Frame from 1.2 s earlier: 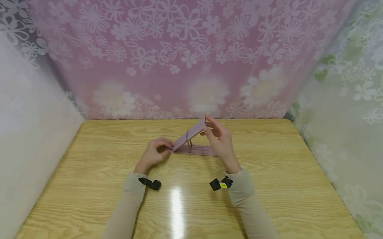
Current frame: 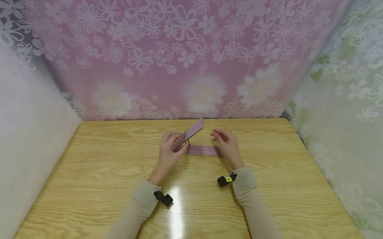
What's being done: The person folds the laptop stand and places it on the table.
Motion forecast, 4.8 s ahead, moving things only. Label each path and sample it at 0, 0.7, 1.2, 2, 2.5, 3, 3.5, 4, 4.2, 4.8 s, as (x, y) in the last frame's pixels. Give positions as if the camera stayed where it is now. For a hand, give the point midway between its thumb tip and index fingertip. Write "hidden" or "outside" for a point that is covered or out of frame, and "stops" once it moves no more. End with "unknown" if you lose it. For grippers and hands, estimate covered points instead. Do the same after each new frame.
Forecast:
left hand: (190, 140) (191, 139) (191, 140) (190, 141) (188, 140) (190, 138) (191, 134) stops
right hand: (218, 132) (209, 145) (207, 151) stops

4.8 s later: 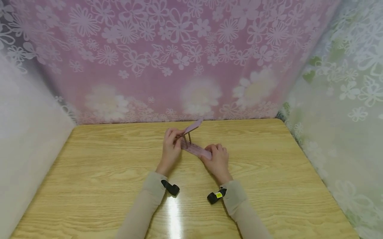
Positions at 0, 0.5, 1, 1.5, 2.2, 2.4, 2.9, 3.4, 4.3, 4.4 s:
right hand: (207, 152) (203, 157) (201, 160) (200, 162) (200, 163) (200, 163) (200, 164) (199, 166) stops

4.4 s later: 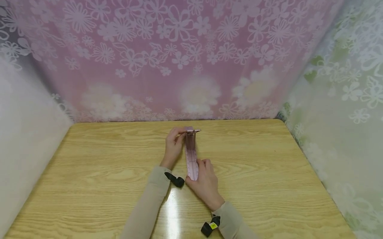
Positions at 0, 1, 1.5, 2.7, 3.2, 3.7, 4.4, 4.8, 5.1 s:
pink folding laptop stand: (191, 147) (191, 148) (191, 148) (191, 153) (191, 155) (192, 156) (194, 159) stops
left hand: (190, 132) (188, 140) (192, 143) (193, 151) (191, 151) (192, 156) (193, 162) stops
right hand: (196, 168) (202, 141) (198, 142) (200, 149) (201, 151) (201, 159) (205, 162) stops

